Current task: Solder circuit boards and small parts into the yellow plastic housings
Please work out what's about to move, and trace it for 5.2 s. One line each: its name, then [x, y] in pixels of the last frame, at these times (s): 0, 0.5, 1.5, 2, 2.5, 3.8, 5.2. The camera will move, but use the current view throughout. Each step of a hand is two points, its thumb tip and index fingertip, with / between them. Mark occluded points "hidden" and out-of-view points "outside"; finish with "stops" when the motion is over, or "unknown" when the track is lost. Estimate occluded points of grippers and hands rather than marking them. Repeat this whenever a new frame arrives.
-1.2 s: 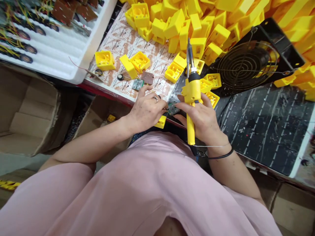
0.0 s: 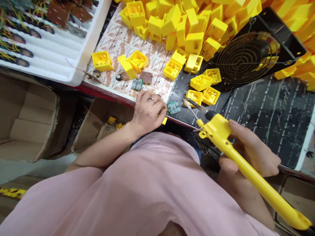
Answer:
yellow soldering gun: [219, 133] [196, 142] [189, 141] [201, 138] hidden [208, 97] [210, 76]
small green circuit board: [174, 108] [173, 108] [174, 108] [172, 110] [173, 110] [182, 112] hidden
yellow plastic housing: [127, 66] [127, 66] [127, 66] [127, 66] [127, 66] [127, 66] [169, 81]
small green circuit board: [137, 84] [137, 84] [137, 84] [137, 84] [137, 84] [137, 84] [154, 72]
yellow plastic housing: [138, 61] [138, 61] [138, 61] [138, 61] [138, 61] [138, 61] [155, 89]
left hand: [165, 105]/[163, 109] [164, 107]/[163, 110] [165, 107]/[163, 109] [166, 107]/[163, 110] [165, 107]/[163, 110] [172, 119]/[184, 99] [146, 43]/[154, 67]
right hand: [220, 154]/[235, 122] [191, 149]/[194, 145] [186, 149]/[187, 151] [197, 149]/[197, 149] unknown

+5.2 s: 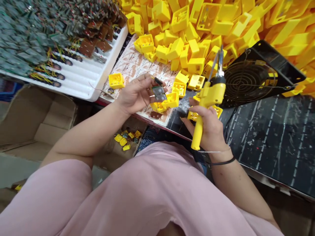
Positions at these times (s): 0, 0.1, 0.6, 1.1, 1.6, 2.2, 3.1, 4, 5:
yellow soldering gun: [210, 97] [197, 85] [166, 73] [195, 48] [203, 34] [250, 22] [275, 89] [194, 109] [255, 146]
yellow plastic housing: [172, 100] [171, 100] [155, 93] [160, 72] [163, 69] [184, 60] [208, 104] [171, 125] [173, 122]
small green circuit board: [159, 93] [159, 92] [144, 86] [145, 97] [151, 102] [153, 111] [183, 120] [158, 127] [163, 115]
yellow plastic housing: [159, 106] [159, 106] [150, 102] [149, 92] [148, 78] [166, 102] [151, 95] stops
left hand: [152, 72]/[159, 87] [147, 69]/[158, 82] [137, 62]/[147, 74] [145, 96]/[144, 99] [153, 102]/[156, 101] [152, 108]/[156, 109] [180, 121]/[190, 115] [157, 129]/[166, 119] [166, 115]/[164, 115]
right hand: [182, 118]/[185, 109] [173, 114]/[176, 101] [153, 103]/[154, 84] [162, 83]/[174, 67] [172, 83]/[180, 63] [186, 78]/[206, 55] [201, 114]/[227, 101] [172, 129]/[176, 121] [260, 161]/[269, 134]

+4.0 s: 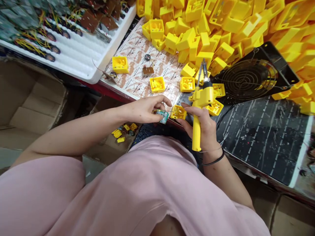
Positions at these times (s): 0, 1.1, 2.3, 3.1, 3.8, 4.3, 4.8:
yellow soldering gun: [201, 100] [256, 135] [214, 135] [219, 133] [226, 130] [239, 127] [215, 101]
small green circuit board: [163, 116] [167, 106] hidden hidden hidden hidden hidden
left hand: [161, 118]/[170, 109] [170, 106]/[167, 107] [169, 107]/[166, 106] [169, 107]/[166, 107] [170, 107]/[169, 104] [168, 113]/[173, 111] [140, 76]/[146, 68]
right hand: [176, 120]/[182, 111] [260, 147]/[268, 124] [209, 140]/[217, 144] [214, 139]/[229, 135] [218, 132]/[253, 120] [229, 138]/[262, 127] [196, 114]/[201, 102]

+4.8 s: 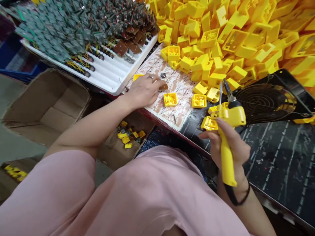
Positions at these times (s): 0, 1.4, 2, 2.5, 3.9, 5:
yellow soldering gun: [227, 121] [220, 119] [212, 104] [195, 117] [196, 117] [221, 170]
yellow plastic housing: [170, 100] [170, 100] [171, 113] [160, 137] [170, 138] [171, 139]
brown-backed green circuit board: [163, 87] [188, 115] [191, 115] [180, 129] [180, 123] [180, 124]
left hand: [155, 90]/[161, 84] [165, 94]/[162, 97] [174, 100]/[172, 101] [167, 128]/[167, 130] [173, 126]/[171, 127] [175, 125]/[173, 131]
right hand: [208, 132]/[213, 121] [194, 129]/[202, 125] [188, 119]/[194, 112] [183, 134]/[179, 127] [184, 127]/[180, 122] [216, 181]/[230, 165]

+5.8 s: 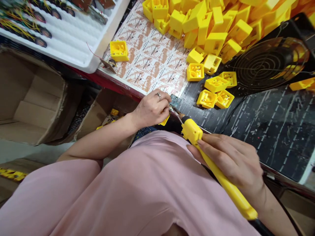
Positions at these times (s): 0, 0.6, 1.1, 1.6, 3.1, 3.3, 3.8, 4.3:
yellow soldering gun: [198, 139] hidden hidden [197, 138] [214, 130] [213, 131] [197, 138] [208, 136]

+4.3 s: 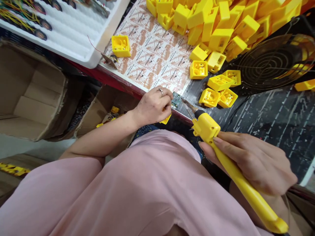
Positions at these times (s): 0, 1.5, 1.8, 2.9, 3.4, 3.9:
yellow soldering gun: [211, 134] [218, 130] [227, 129] hidden hidden [249, 94]
yellow plastic housing: [166, 119] [166, 119] [166, 119] [118, 121] hidden hidden
brown-backed green circuit board: [176, 100] [177, 100] [177, 100] [127, 110] hidden hidden
yellow plastic housing: [121, 46] [121, 46] [121, 46] [121, 46] [122, 47] [163, 111]
left hand: [169, 102]/[168, 107] [169, 102]/[168, 107] [168, 102]/[168, 107] [116, 105]/[116, 106] [118, 52]/[119, 52] [181, 91]/[173, 90]
right hand: [207, 148]/[209, 145] [210, 137]/[230, 120] [218, 132]/[246, 120] unknown

